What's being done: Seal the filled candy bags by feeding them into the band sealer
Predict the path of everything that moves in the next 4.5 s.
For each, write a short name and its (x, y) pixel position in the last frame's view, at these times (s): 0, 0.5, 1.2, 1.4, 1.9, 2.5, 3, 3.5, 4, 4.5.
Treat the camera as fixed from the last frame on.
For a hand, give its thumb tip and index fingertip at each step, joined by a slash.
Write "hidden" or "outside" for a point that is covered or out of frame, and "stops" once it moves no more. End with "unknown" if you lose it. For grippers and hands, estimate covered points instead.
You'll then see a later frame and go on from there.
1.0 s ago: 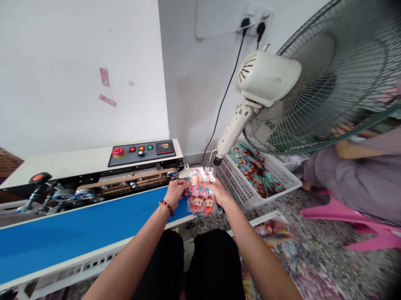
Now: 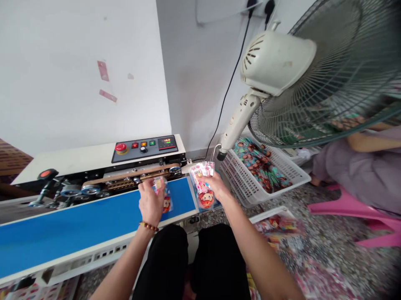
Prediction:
stack of pink candy bags: (204, 185) (204, 186) (211, 190) (210, 189) (212, 187) (214, 187) (228, 199) (223, 212) (221, 216) (219, 215)
pink cartoon candy bag: (163, 196) (106, 210) (106, 210) hidden hidden hidden hidden hidden hidden hidden
pink cartoon candy bag: hidden hidden (194, 182) (189, 181) (192, 179) (198, 181) (203, 192) (203, 208) (199, 209) (198, 204)
left hand: (165, 183)/(158, 179) (191, 176)/(190, 180) (186, 175)/(188, 178) (184, 175)/(187, 177) (186, 169)/(188, 171) (192, 169)/(191, 174) (196, 178)/(193, 182) (200, 190)/(200, 182) (198, 191)/(195, 189) (199, 193)/(196, 192)
right hand: (197, 177)/(200, 172) (199, 176)/(200, 173) (207, 177)/(210, 174) (208, 176)/(212, 173) (212, 175)/(216, 173) (216, 176)/(219, 173) (225, 188)/(226, 180) (210, 204)/(212, 193) (207, 210)/(211, 202) (207, 209)/(211, 202)

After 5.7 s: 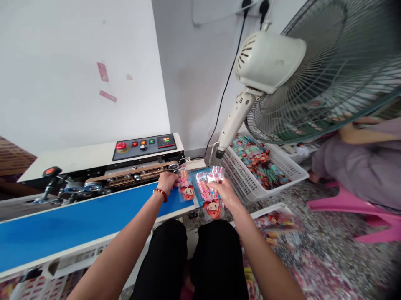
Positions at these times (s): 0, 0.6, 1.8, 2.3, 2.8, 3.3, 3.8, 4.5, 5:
stack of pink candy bags: (212, 193) (199, 184) (201, 183) (199, 183) (200, 182) (198, 183) (200, 181) (204, 159) (197, 162)
pink cartoon candy bag: (186, 185) (142, 197) hidden hidden hidden hidden hidden hidden hidden
pink cartoon candy bag: hidden hidden (189, 190) (171, 189) (121, 203) (121, 203) hidden hidden hidden
pink cartoon candy bag: hidden hidden hidden hidden (193, 188) (167, 189) (116, 205) (116, 205) hidden
pink cartoon candy bag: hidden hidden hidden hidden hidden hidden (192, 186) (187, 186) (182, 188)
left hand: (182, 177)/(179, 178) (182, 179)/(182, 183) (187, 176)/(187, 180) (162, 181)/(162, 183) (189, 173)/(188, 180) (162, 178)/(160, 182) (185, 175)/(185, 179) stops
right hand: (207, 183)/(211, 182) (194, 174)/(196, 172) (191, 174)/(194, 170) (194, 175)/(197, 172) (191, 174)/(195, 172) (193, 175)/(196, 172) (194, 173)/(198, 171) (202, 163)/(200, 160) (201, 164)/(199, 165)

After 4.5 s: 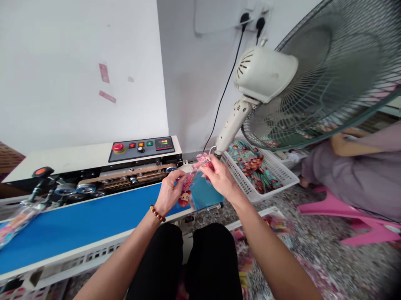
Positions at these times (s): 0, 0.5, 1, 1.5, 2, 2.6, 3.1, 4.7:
stack of pink candy bags: (203, 163) (197, 166) (198, 162) (210, 178) (196, 185) (190, 185) (169, 189) hidden
pink cartoon candy bag: (186, 189) (182, 191) (180, 190) (189, 184) (156, 194) (85, 209) (85, 209) hidden
left hand: (185, 177)/(186, 182) (185, 176)/(186, 183) (183, 173)/(183, 180) (184, 176)/(184, 178) (153, 183)/(150, 184) (187, 176)/(186, 180) (167, 182)/(164, 187) unknown
right hand: (202, 166)/(200, 164) (200, 168)/(198, 169) (199, 166)/(199, 167) (204, 174)/(204, 172) (192, 177)/(193, 177) (189, 176)/(194, 177) (171, 184)/(174, 179) (265, 247)/(262, 245)

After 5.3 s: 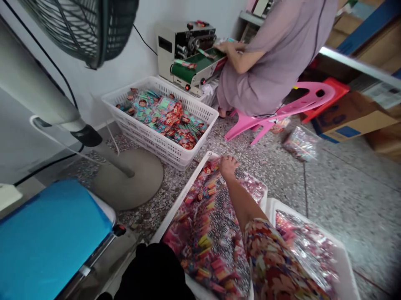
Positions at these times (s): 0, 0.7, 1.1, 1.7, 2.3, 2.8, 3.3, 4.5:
stack of pink candy bags: hidden (217, 161) (130, 260) outside outside outside outside outside
right hand: (220, 164)/(224, 159) (223, 159)/(225, 155) (150, 239)/(146, 211) outside outside unknown

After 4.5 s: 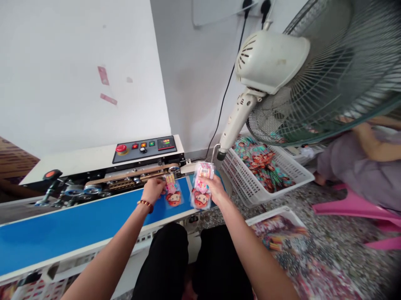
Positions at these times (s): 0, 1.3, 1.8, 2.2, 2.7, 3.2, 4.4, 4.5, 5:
pink cartoon candy bag: (172, 190) (30, 217) hidden hidden hidden hidden hidden hidden hidden
pink cartoon candy bag: hidden hidden hidden hidden (199, 195) (192, 190) (83, 214) stops
left hand: (167, 183)/(165, 186) (190, 179)/(185, 177) (189, 179)/(191, 176) (190, 179)/(194, 177) (191, 180)/(191, 181) (190, 178)/(187, 184) (188, 179)/(185, 184) (188, 179)/(185, 184) (185, 179)/(185, 182)

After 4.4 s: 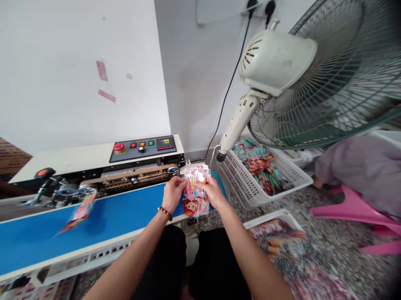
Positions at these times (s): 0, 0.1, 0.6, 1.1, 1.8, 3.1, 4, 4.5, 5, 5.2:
stack of pink candy bags: (197, 190) (197, 190) (200, 188) (211, 190) (210, 187) (200, 194) (205, 191) (212, 192) (213, 194) (208, 194)
pink cartoon candy bag: (190, 196) (190, 196) (189, 194) (182, 170) (184, 191) hidden (34, 232) hidden hidden hidden
pink cartoon candy bag: hidden hidden hidden hidden hidden hidden (180, 197) (183, 194) (179, 188) (167, 191)
left hand: (188, 180)/(184, 185) (187, 180)/(184, 185) (184, 181)/(184, 184) (180, 172)/(180, 174) (186, 175)/(183, 180) unknown
right hand: (194, 183)/(196, 177) (195, 182)/(197, 176) (198, 181)/(199, 176) (209, 181)/(210, 176) (205, 186)/(200, 168) (197, 186)/(198, 181) (196, 186)/(197, 181) (205, 183)/(205, 178) (208, 184)/(209, 180) (202, 184)/(204, 179)

